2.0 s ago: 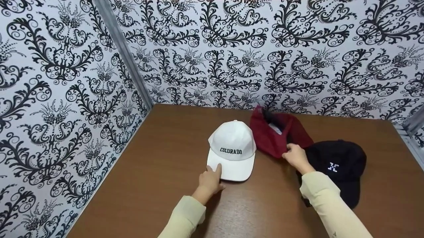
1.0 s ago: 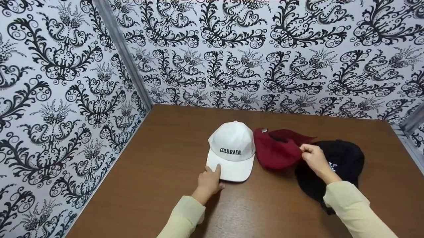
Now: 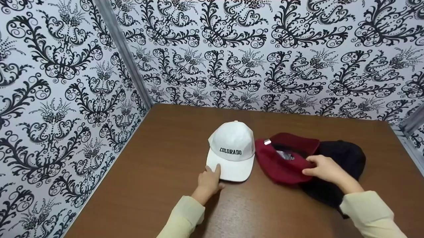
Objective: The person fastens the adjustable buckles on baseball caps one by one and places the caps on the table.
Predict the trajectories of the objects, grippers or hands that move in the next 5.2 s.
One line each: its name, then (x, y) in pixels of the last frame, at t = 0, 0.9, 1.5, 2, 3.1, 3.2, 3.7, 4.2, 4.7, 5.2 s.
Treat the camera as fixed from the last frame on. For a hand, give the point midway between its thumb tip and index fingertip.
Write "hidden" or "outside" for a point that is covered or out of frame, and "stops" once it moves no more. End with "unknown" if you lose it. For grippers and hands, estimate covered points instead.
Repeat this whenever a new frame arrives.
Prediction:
red Colorado baseball cap: (285, 158) (284, 174) (286, 176) (287, 183) (289, 192) (289, 192) (287, 192) (289, 195) stops
left hand: (223, 177) (222, 177) (254, 168) (266, 181) (263, 183) (265, 183) (265, 183) (262, 187) (264, 190) (267, 188)
right hand: (304, 170) (311, 177) (293, 188) (296, 199) (289, 195) (283, 196) (288, 213) (303, 197) (301, 181) (296, 169)

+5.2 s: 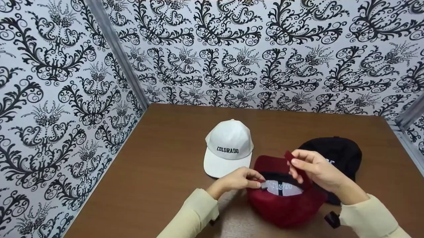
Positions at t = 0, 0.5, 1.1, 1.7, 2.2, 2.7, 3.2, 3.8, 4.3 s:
right hand: (293, 167) (282, 184) (279, 190) (280, 189) (277, 191) (276, 192) (276, 191) stops

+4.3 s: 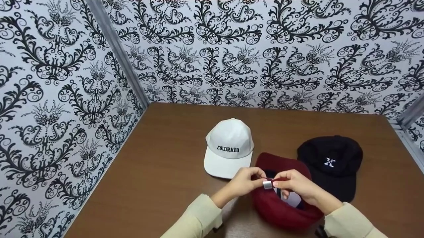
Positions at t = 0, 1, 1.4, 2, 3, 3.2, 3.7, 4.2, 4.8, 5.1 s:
left hand: (267, 182) (267, 182) (265, 182) (267, 182) (267, 182) (267, 182) (262, 172) (268, 184) (262, 183) (266, 180)

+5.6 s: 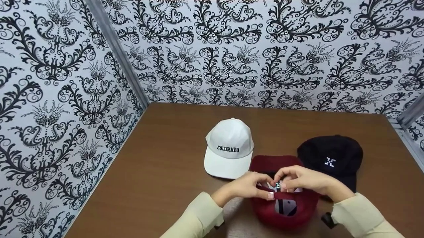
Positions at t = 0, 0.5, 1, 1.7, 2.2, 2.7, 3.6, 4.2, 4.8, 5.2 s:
red Colorado baseball cap: (284, 193) (282, 192) (280, 192) (278, 191) (280, 181) (277, 173) (270, 193) (271, 198) (271, 200) (273, 204)
left hand: (275, 193) (271, 195) (257, 188) (252, 182) (251, 167) (248, 163) (253, 175) (256, 181) (256, 179) (253, 182)
right hand: (280, 187) (289, 192) (301, 196) (308, 190) (310, 174) (311, 155) (289, 169) (282, 180) (281, 179) (283, 176)

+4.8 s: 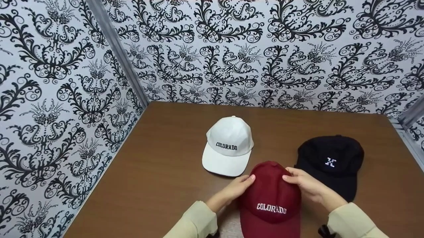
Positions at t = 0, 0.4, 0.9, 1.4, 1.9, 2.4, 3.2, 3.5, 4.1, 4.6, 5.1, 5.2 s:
left hand: (256, 179) (253, 182) (255, 180) (256, 179) (253, 175) (258, 181) (256, 182) (252, 185) (248, 180) (243, 189) (246, 181) (247, 178)
right hand: (282, 179) (283, 176) (277, 173) (277, 179) (277, 180) (282, 177) (280, 172) (283, 169) (293, 177) (296, 190) (297, 175) (297, 171)

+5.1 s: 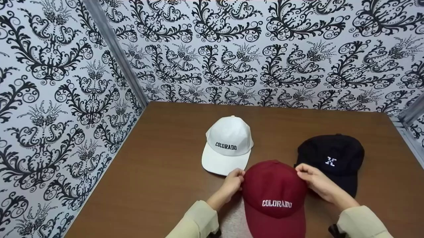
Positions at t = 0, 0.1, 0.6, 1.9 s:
left hand: (246, 181) (247, 178) (243, 170) unknown
right hand: (297, 175) (297, 171) (301, 160) unknown

